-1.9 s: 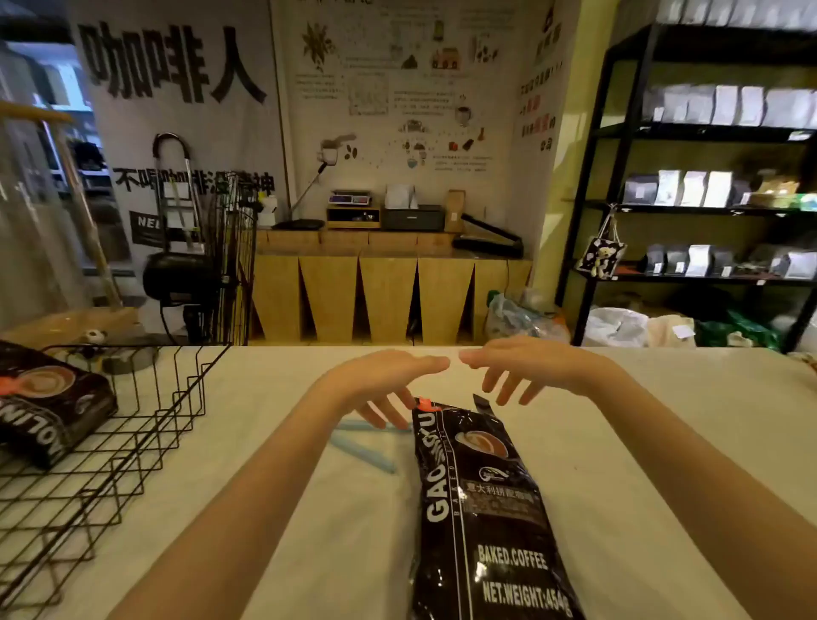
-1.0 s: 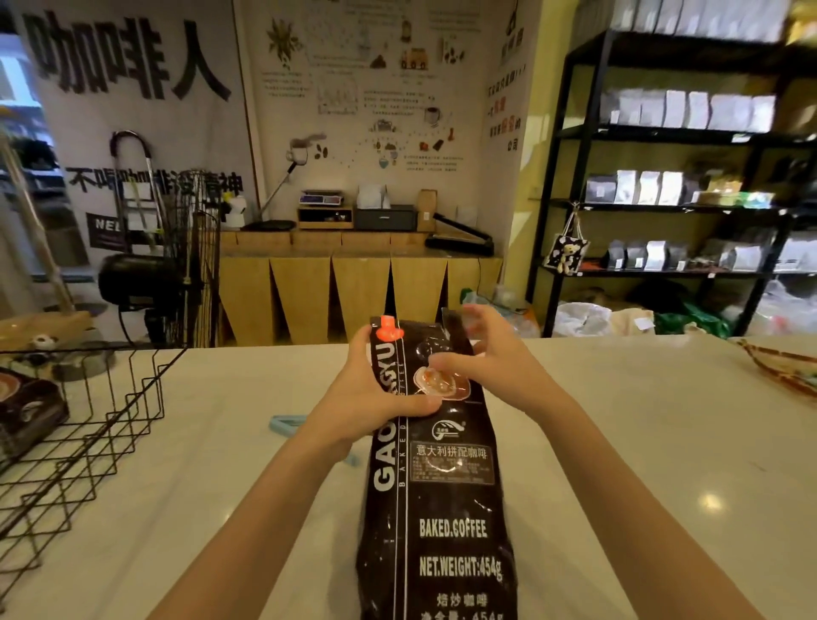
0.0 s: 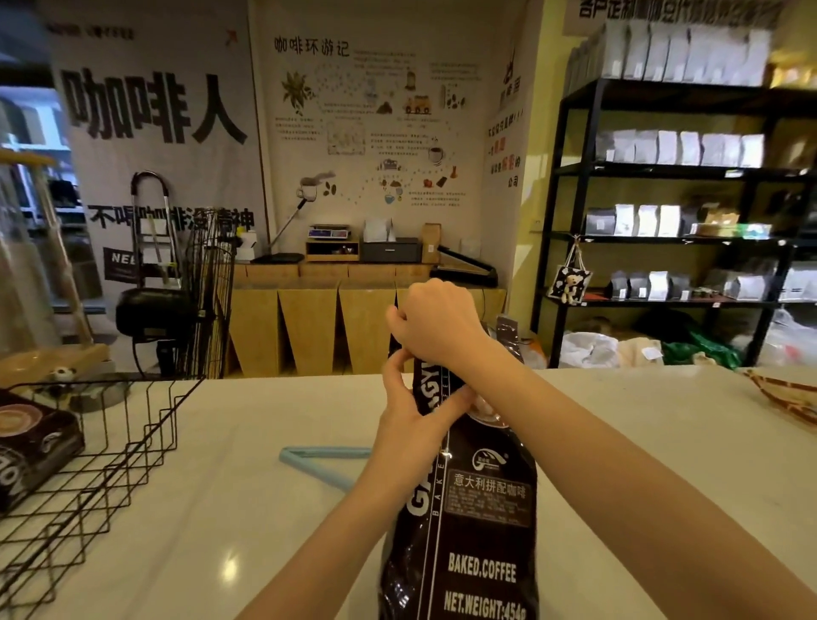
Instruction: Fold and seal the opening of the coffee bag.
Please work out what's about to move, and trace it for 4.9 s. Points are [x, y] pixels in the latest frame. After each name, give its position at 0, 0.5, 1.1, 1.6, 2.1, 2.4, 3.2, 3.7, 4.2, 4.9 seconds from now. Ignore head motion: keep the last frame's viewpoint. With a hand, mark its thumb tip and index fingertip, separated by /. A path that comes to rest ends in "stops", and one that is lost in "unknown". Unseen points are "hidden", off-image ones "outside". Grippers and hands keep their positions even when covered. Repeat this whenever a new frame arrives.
dark brown coffee bag: [463, 486] [473, 483] [466, 483] [446, 467] [449, 467] [447, 468] [447, 471] [449, 467] [448, 471] [455, 479]
left hand: [479, 386]/[418, 342] [470, 389]/[471, 390] [450, 383]/[462, 389] [410, 381]/[429, 388] [443, 356]/[425, 350] [497, 311]/[464, 293] [483, 295]/[457, 267] [413, 375]/[389, 316] [407, 379]/[416, 344] [429, 368]/[422, 313]
right hand: [391, 298]/[418, 329] [417, 274]/[433, 311] [392, 285]/[429, 318] [463, 359]/[460, 361] [457, 373]/[447, 379] [455, 367]/[449, 376] [457, 361]/[448, 372] [460, 366]/[447, 371] [467, 379]/[469, 330] [486, 370]/[478, 331]

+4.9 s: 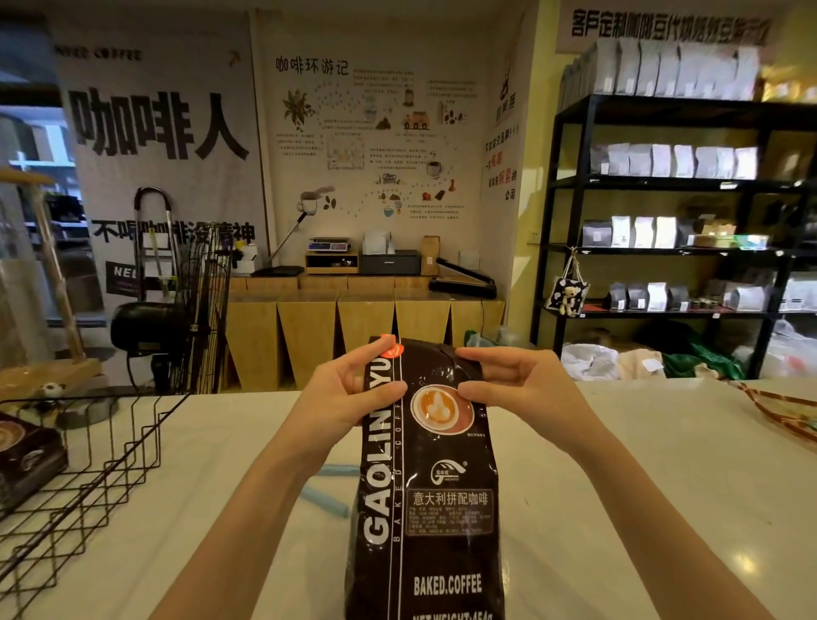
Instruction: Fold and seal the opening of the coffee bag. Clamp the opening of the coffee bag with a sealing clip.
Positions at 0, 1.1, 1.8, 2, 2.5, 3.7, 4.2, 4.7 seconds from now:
dark brown coffee bag: [425, 501] [426, 525] [429, 524] [429, 524] [423, 528] [434, 535] [434, 529] [437, 529]
light blue sealing clip: [323, 486] [323, 486] [323, 486] [323, 486] [323, 486] [325, 477] [322, 419] [415, 413]
left hand: [405, 386]/[400, 330] [404, 373]/[408, 351] [408, 368]/[417, 376] [404, 372]/[415, 385] [392, 362]/[409, 390] [318, 486]/[318, 480] [335, 417]/[333, 419] [412, 415]/[403, 320]
right hand: [463, 387]/[456, 348] [462, 373]/[457, 360] [466, 376]/[454, 361] [468, 374]/[452, 361] [448, 376]/[439, 382] [453, 390]/[450, 393] [454, 389]/[450, 393] [458, 381]/[452, 386]

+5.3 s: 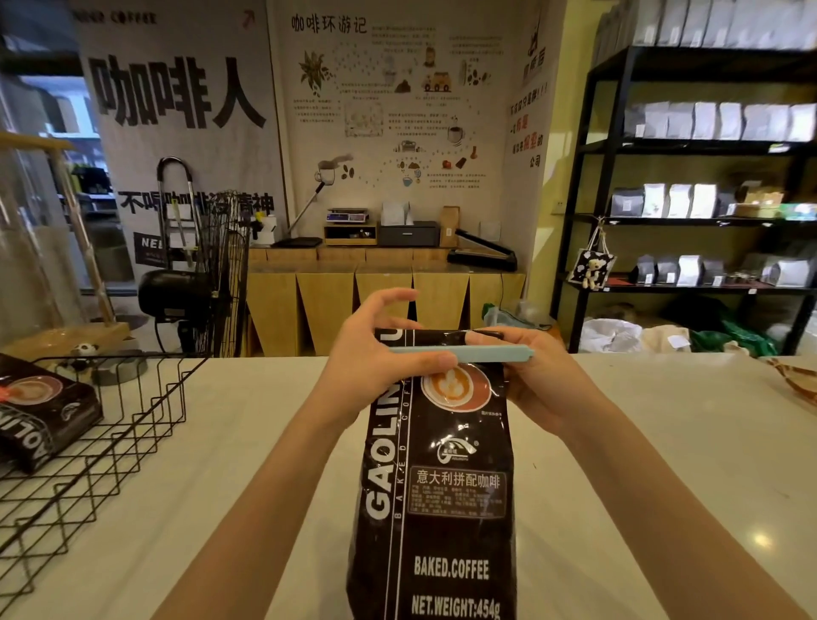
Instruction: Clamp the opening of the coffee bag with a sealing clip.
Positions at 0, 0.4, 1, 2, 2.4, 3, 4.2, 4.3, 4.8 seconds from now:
dark brown coffee bag: [437, 488] [435, 487] [440, 481] [436, 455] [437, 456] [439, 460] [451, 460] stops
light blue sealing clip: [453, 354] [447, 352] [443, 354] [429, 328] [440, 329] [437, 327] [477, 318] stops
left hand: [456, 360]/[423, 289] [425, 365]/[425, 328] [433, 363]/[435, 362] [419, 338]/[413, 332] [402, 321]/[412, 318] [413, 336]/[404, 324] [496, 327]/[487, 321] stops
right hand: [468, 337]/[458, 344] [464, 335]/[455, 349] [497, 314]/[476, 340] [477, 329]/[462, 327] [483, 328]/[475, 319] [482, 324]/[474, 323] [499, 321]/[474, 320] [499, 318]/[476, 317] [496, 315]/[471, 318]

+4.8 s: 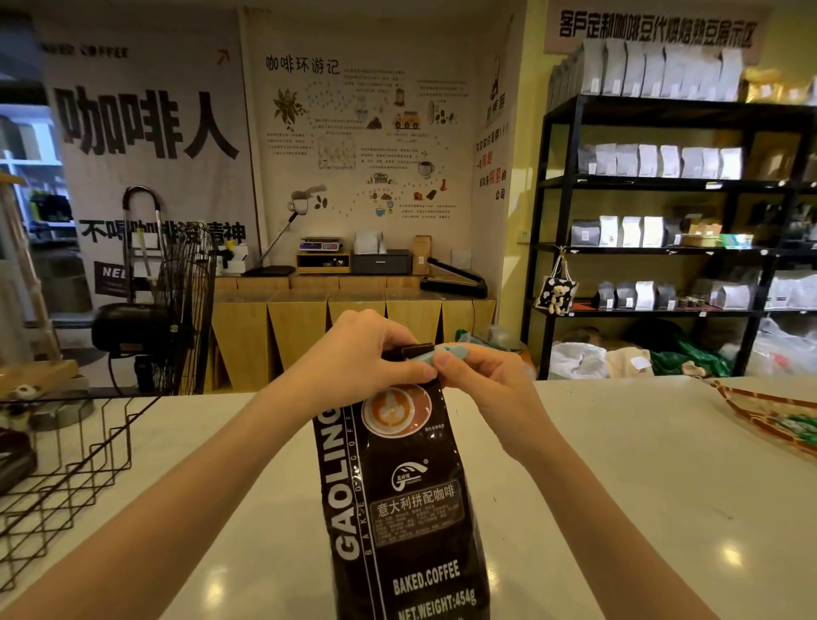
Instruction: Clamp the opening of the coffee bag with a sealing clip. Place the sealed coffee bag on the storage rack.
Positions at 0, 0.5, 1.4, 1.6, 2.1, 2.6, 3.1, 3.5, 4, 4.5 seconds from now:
dark brown coffee bag: [398, 496] [407, 497] [375, 506] [360, 490] [241, 391] outside outside outside outside outside
light blue sealing clip: [406, 362] [392, 375] [373, 375] [359, 362] [243, 265] outside outside outside outside outside
left hand: [441, 367]/[431, 358] [371, 412]/[368, 397] [334, 386]/[344, 389] [321, 374]/[330, 376] [214, 418]/[188, 360] outside outside outside outside outside
right hand: [440, 352]/[416, 356] [443, 356]/[430, 361] [432, 374]/[412, 362] [386, 472]/[368, 423] [269, 387]/[271, 347] outside outside outside outside outside

